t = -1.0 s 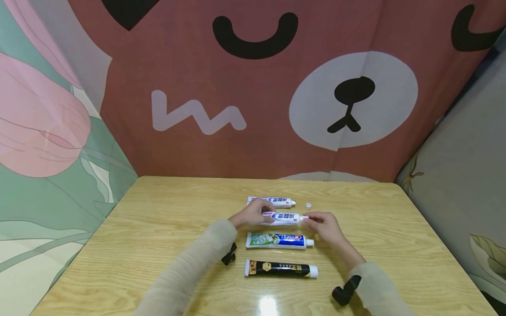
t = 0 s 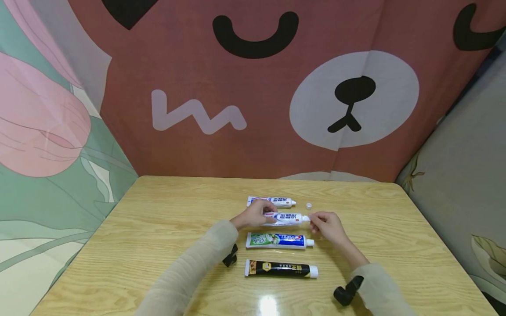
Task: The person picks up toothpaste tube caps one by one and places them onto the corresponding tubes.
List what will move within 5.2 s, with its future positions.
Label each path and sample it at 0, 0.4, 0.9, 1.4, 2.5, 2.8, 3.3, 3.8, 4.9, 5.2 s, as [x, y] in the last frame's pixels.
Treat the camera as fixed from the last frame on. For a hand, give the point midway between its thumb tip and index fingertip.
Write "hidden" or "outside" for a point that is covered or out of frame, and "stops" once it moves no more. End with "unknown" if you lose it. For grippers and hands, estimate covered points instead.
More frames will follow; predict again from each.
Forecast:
left hand: [280, 219] [278, 219] [279, 219] [280, 219] [280, 218] [280, 219] [278, 219] [273, 212] [274, 200] [275, 199]
right hand: [312, 219] [310, 218] [310, 218] [309, 219] [308, 218] [307, 218] [306, 221] [310, 218] [310, 207] [309, 207]

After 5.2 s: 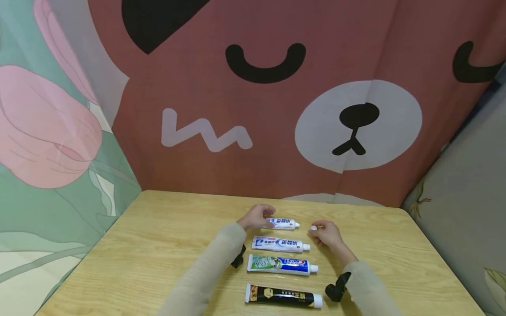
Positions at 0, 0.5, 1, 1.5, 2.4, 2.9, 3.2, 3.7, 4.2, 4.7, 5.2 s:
small white toothpaste cap: [314, 228] [314, 228] [313, 227] [313, 226] [310, 222] [307, 223] stops
right hand: [313, 230] [313, 230] [313, 228] [312, 227] [310, 224] stops

